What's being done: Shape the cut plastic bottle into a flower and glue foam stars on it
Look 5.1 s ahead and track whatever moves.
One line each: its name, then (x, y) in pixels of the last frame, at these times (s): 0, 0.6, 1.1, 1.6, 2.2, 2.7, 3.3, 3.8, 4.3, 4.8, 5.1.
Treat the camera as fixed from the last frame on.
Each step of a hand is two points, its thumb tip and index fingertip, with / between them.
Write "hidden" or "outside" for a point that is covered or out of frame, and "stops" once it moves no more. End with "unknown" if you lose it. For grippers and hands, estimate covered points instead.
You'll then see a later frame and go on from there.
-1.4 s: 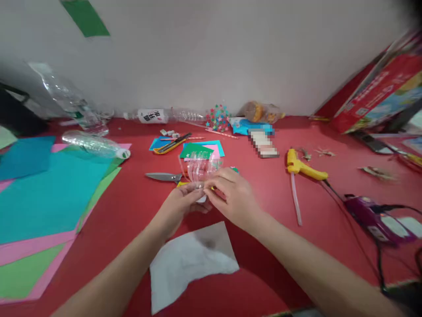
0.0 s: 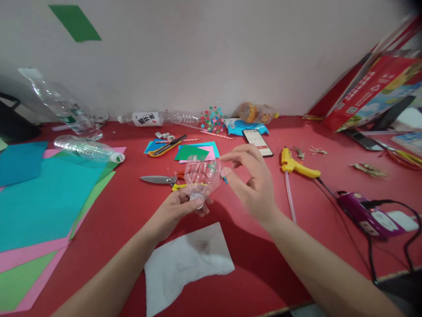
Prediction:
clear plastic bottle top cut into strips: (200, 180) (203, 182) (201, 181) (198, 180) (197, 179) (195, 178) (195, 177) (191, 178) (188, 178) (188, 173) (187, 172)
left hand: (205, 199)/(209, 191) (207, 201)/(212, 194) (206, 195)/(209, 207) (205, 191)/(207, 201) (203, 192)/(206, 200) (203, 194)/(208, 198) (201, 195)/(206, 198) (195, 192)/(195, 182) (194, 191)/(190, 176) (194, 189)/(196, 178) (193, 189)/(197, 180)
right hand: (229, 168)/(219, 163) (224, 169)/(226, 175) (224, 169)/(221, 171) (217, 173)/(217, 179) (206, 188)/(201, 192) (204, 188)/(202, 193) (201, 189)/(201, 195) (201, 194)/(199, 194) (205, 190)/(205, 194) (213, 170)/(215, 177) (199, 155)/(191, 153)

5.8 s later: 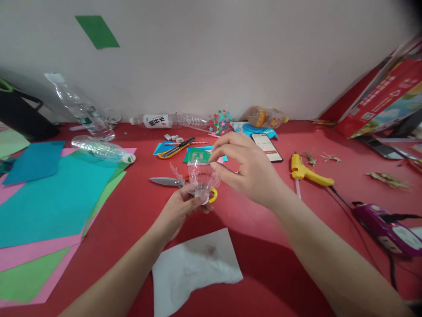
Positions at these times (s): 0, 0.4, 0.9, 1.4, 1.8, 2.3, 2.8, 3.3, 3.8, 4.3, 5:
clear plastic bottle top cut into strips: (201, 180) (204, 182) (204, 181) (202, 178) (202, 178) (206, 180) (201, 178) (196, 175) (192, 171) stops
left hand: (208, 194)/(211, 190) (209, 195)/(211, 195) (209, 193)/(210, 195) (210, 192)/(210, 194) (208, 192)/(209, 191) (210, 195)/(212, 193) (207, 191)/(208, 193) (203, 188)/(205, 190) (201, 186)/(201, 188) (199, 185)/(201, 188) (198, 185)/(201, 184)
right hand: (216, 162)/(215, 168) (216, 161)/(215, 166) (216, 158)/(211, 161) (217, 158)/(212, 160) (219, 155)/(213, 158) (221, 161)/(220, 165) (218, 161)/(216, 173) (202, 179)/(202, 179) (200, 182)/(196, 185) (199, 184)/(193, 186) (201, 182)/(195, 180)

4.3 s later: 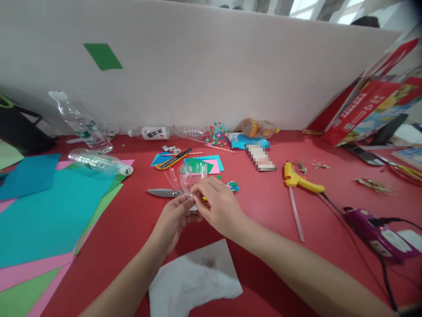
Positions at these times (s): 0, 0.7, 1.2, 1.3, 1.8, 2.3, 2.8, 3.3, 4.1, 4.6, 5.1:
clear plastic bottle top cut into strips: (190, 183) (189, 181) (190, 182) (190, 183) (191, 183) (201, 188) (203, 189) (198, 188) (191, 184) stops
left hand: (198, 196)/(200, 199) (197, 196)/(200, 195) (198, 197)/(198, 193) (198, 196)/(197, 192) (198, 196)/(198, 194) (204, 201)/(208, 199) (206, 202)/(209, 201) (202, 198)/(202, 202) (196, 194)/(198, 197) (196, 196)/(197, 200) (197, 196)/(200, 194)
right hand: (198, 195)/(192, 198) (199, 193)/(194, 192) (201, 192)/(201, 197) (200, 193)/(201, 198) (203, 192)/(202, 197) (215, 175)/(209, 169) (216, 175)/(220, 180) (217, 182)/(214, 191) (203, 195)/(201, 199) (199, 197)/(199, 208) (203, 190)/(196, 188)

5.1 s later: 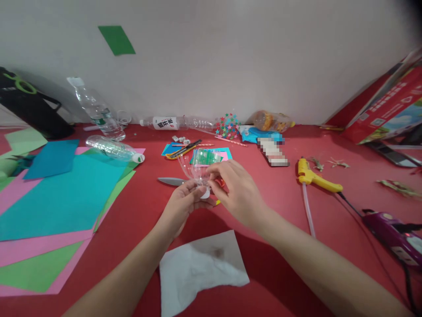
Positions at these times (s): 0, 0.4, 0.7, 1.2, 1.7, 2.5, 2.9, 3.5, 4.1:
clear plastic bottle top cut into strips: (202, 173) (201, 173) (204, 173) (212, 180) (211, 181) (211, 180) (210, 180) (205, 176) (203, 174)
left hand: (207, 186)/(209, 184) (208, 187)/(209, 184) (211, 189)/(210, 190) (217, 196)/(221, 192) (217, 196)/(221, 196) (216, 195)/(220, 194) (214, 193)/(216, 195) (210, 187)/(212, 190) (209, 187)/(212, 190)
right hand: (214, 179)/(207, 177) (209, 184)/(203, 182) (224, 170)/(220, 162) (224, 171)/(223, 172) (227, 170)/(231, 174) (226, 174)/(228, 177) (224, 171)/(227, 175) (218, 179)/(222, 182) (212, 183)/(210, 189)

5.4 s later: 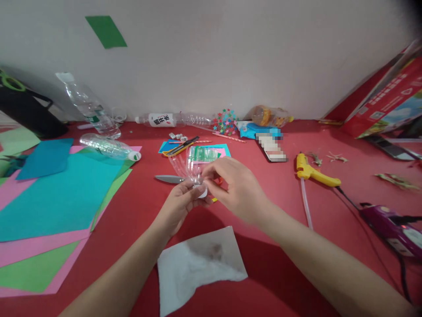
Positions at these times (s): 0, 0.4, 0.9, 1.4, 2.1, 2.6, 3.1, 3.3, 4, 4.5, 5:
clear plastic bottle top cut into strips: (198, 171) (204, 174) (207, 178) (207, 179) (203, 174) (200, 173) (200, 173) (199, 173) (197, 173) (191, 168) (194, 166)
left hand: (206, 185)/(209, 183) (209, 189)/(213, 189) (212, 194)/(218, 190) (212, 191)/(214, 197) (205, 185)/(213, 192) (203, 183)/(210, 192) (204, 186)/(209, 190) (204, 185)/(208, 190) (203, 187)/(207, 184) (199, 186)/(196, 173) (202, 184)/(202, 188)
right hand: (208, 179)/(206, 182) (231, 160)/(222, 160) (224, 163)/(220, 162) (231, 165)/(230, 172) (221, 168)/(226, 172) (210, 179)/(210, 184) (208, 181)/(210, 188) (208, 182)/(209, 190) (208, 182)/(207, 187) (208, 188)/(206, 189) (206, 184)/(207, 187)

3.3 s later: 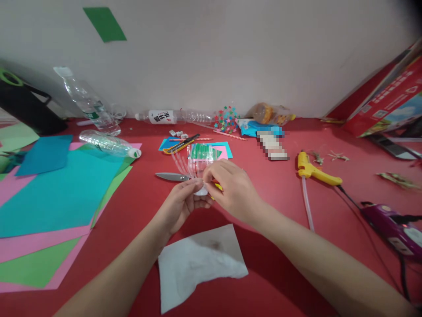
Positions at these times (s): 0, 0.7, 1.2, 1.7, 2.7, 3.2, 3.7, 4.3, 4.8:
clear plastic bottle top cut into strips: (200, 170) (199, 170) (192, 165) (195, 164) (212, 176) (210, 173) (206, 173) stops
left hand: (205, 183)/(209, 187) (204, 184)/(208, 182) (200, 183)/(197, 170) (203, 181)/(203, 185) (217, 193)/(219, 193) (211, 186)/(213, 194) (209, 186)/(212, 194) (207, 182)/(213, 190) (210, 184)/(214, 192)
right hand: (210, 179)/(210, 188) (209, 179)/(208, 185) (209, 185)/(208, 187) (208, 181)/(208, 185) (233, 161)/(235, 165) (236, 163)/(234, 173) (219, 179)/(217, 177) (214, 183)/(209, 188) (214, 183)/(210, 188)

